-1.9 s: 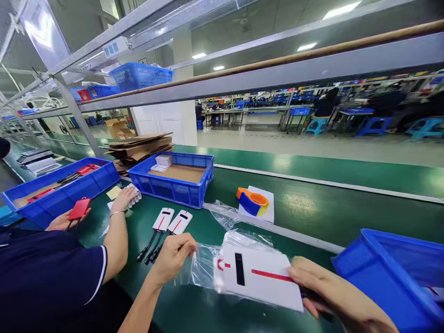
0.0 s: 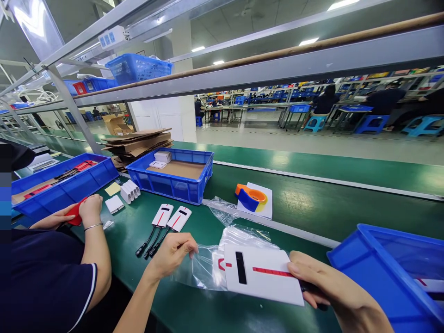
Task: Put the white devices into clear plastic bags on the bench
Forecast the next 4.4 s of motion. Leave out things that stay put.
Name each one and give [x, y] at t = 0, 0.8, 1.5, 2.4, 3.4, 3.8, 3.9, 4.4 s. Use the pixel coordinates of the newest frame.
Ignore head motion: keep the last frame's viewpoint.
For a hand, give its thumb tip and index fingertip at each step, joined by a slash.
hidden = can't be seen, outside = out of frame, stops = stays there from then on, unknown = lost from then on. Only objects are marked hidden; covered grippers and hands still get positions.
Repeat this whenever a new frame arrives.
white device with red stripe and black cables: [264, 273] [264, 270] [264, 279] [263, 281] [224, 236] [196, 243] [198, 239] [207, 207]
clear plastic bag: [205, 268] [205, 270] [210, 270] [229, 275] [219, 229] [193, 238] [195, 234] [204, 204]
left hand: [197, 240]/[197, 258] [198, 242]/[198, 260] [198, 241]/[199, 258] [200, 244]/[204, 258] [195, 231]/[198, 220] [176, 224]/[205, 220] [179, 230]/[208, 227] [210, 203]/[245, 206]
right hand: [283, 261]/[300, 291] [286, 261]/[306, 289] [287, 269]/[301, 300] [283, 270]/[292, 291] [232, 262]/[237, 268] [223, 285]/[226, 296] [221, 282]/[223, 293] [233, 243]/[228, 228]

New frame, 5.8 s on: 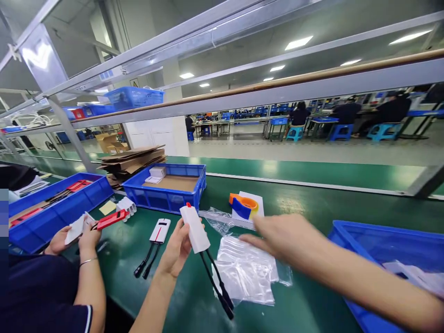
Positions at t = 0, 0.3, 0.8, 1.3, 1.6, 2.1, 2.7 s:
white device with red stripe and black cables: [195, 228] [183, 235] [196, 256] [220, 249] [261, 221] [297, 208] [283, 210]
left hand: [189, 221]/[194, 216] [172, 226]/[177, 223] [177, 236]/[190, 226] [189, 244]/[209, 221] [220, 250]/[225, 254] [245, 265]/[239, 257] [241, 257]/[237, 254]
right hand: [246, 242]/[259, 240] [199, 256]/[203, 269] [219, 279]/[213, 270] [227, 272]/[227, 280] [267, 242]/[262, 268] [299, 234]/[291, 258] [277, 233]/[276, 253]

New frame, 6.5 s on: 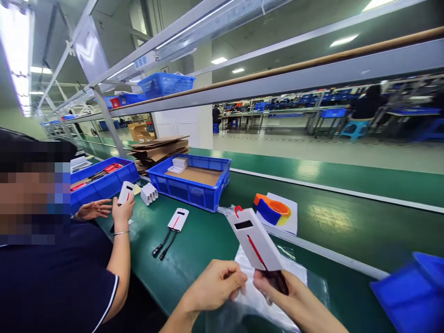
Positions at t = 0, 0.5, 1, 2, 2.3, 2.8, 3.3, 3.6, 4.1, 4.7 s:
white device with red stripe and black cables: [255, 240] [271, 244] [269, 274] [233, 252] [262, 246] [263, 270] [261, 276] [261, 284] [266, 289] [270, 299]
clear plastic bag: [239, 305] [212, 278] [210, 266] [238, 289] [211, 266] [205, 263] [211, 264] [213, 269] [218, 274] [219, 277]
left hand: [253, 274]/[243, 296] [217, 249]/[213, 272] [206, 244]/[203, 265] [232, 263]/[233, 276] [208, 240]/[206, 256] [199, 238]/[197, 254] [204, 241]/[204, 256] [205, 244]/[206, 257] [207, 247]/[209, 261] [208, 246]/[210, 260]
right hand: [251, 276]/[255, 288] [290, 264]/[291, 300] [287, 271]/[303, 321] [245, 300]/[246, 293] [278, 263]/[279, 298] [283, 272]/[299, 320] [280, 273]/[303, 328] [283, 282]/[303, 332] [289, 288]/outside [286, 304]/outside

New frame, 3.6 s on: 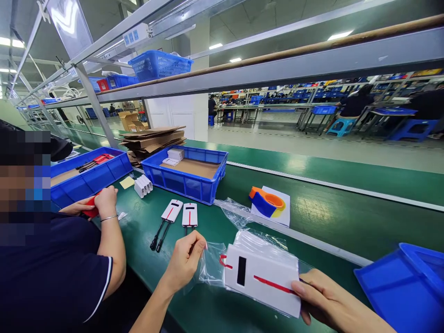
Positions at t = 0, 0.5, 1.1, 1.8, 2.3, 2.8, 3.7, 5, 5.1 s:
white device with red stripe and black cables: [262, 279] [266, 283] [270, 292] [275, 300] [273, 290] [249, 230] [252, 229] [272, 247] [279, 259]
clear plastic bag: [212, 265] [217, 270] [219, 273] [221, 282] [220, 278] [232, 279] [246, 305] [216, 261] [217, 257]
left hand: [204, 239]/[204, 252] [206, 242]/[207, 256] [207, 242]/[209, 255] [211, 249]/[212, 262] [210, 248]/[210, 261] [219, 253]/[219, 263] [238, 270]/[236, 287] [211, 235]/[211, 254] [207, 233]/[206, 252]
right hand: [288, 279]/[302, 324] [292, 283]/[307, 325] [287, 299]/outside [302, 295]/outside [298, 285]/[317, 329] [250, 272]/[246, 268] [254, 280]/[250, 272] [297, 259]/[297, 297] [308, 266]/[310, 308]

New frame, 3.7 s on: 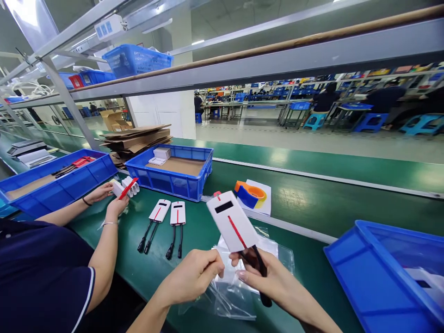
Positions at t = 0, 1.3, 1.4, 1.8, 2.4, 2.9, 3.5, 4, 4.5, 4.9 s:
white device with red stripe and black cables: [232, 222] [249, 237] [255, 247] [251, 262] [252, 270] [255, 271] [256, 273] [254, 271] [255, 273] [261, 286]
clear plastic bag: [228, 294] [199, 256] [200, 252] [202, 254] [214, 262] [214, 263] [216, 266] [219, 266] [217, 270] [215, 276]
left hand: [220, 262]/[218, 279] [194, 232]/[195, 249] [190, 230]/[191, 248] [190, 231]/[191, 249] [192, 235]/[193, 253] [192, 235]/[197, 251] [195, 238]/[200, 252] [198, 240]/[203, 245] [201, 245]/[202, 257] [203, 243]/[204, 258]
right hand: [233, 269]/[232, 262] [269, 245]/[272, 280] [278, 250]/[283, 288] [272, 263]/[287, 302] [276, 257]/[303, 312] [273, 255]/[307, 307] [272, 257]/[308, 307] [272, 256]/[303, 304] [273, 258]/[307, 308] [279, 267]/[315, 317]

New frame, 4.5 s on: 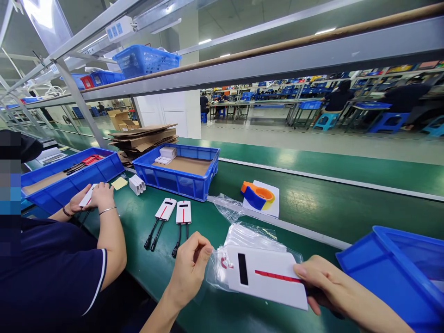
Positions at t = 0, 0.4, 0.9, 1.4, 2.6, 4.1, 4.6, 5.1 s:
white device with red stripe and black cables: [266, 276] [271, 288] [277, 212] [246, 221] [226, 238] hidden [275, 287] [273, 286]
clear plastic bag: [226, 270] [224, 276] [219, 283] [236, 295] [232, 274] [220, 266] [221, 270] [225, 275]
left hand: [210, 244]/[210, 257] [212, 242]/[212, 257] [221, 243]/[218, 262] [237, 263]/[230, 279] [220, 246]/[224, 260] [205, 235]/[204, 254] [209, 237]/[207, 257] [210, 240]/[209, 259]
right hand: [286, 260]/[321, 314] [291, 270]/[330, 324] [285, 264]/[278, 259] [248, 256]/[250, 263] [235, 276]/[237, 277] unknown

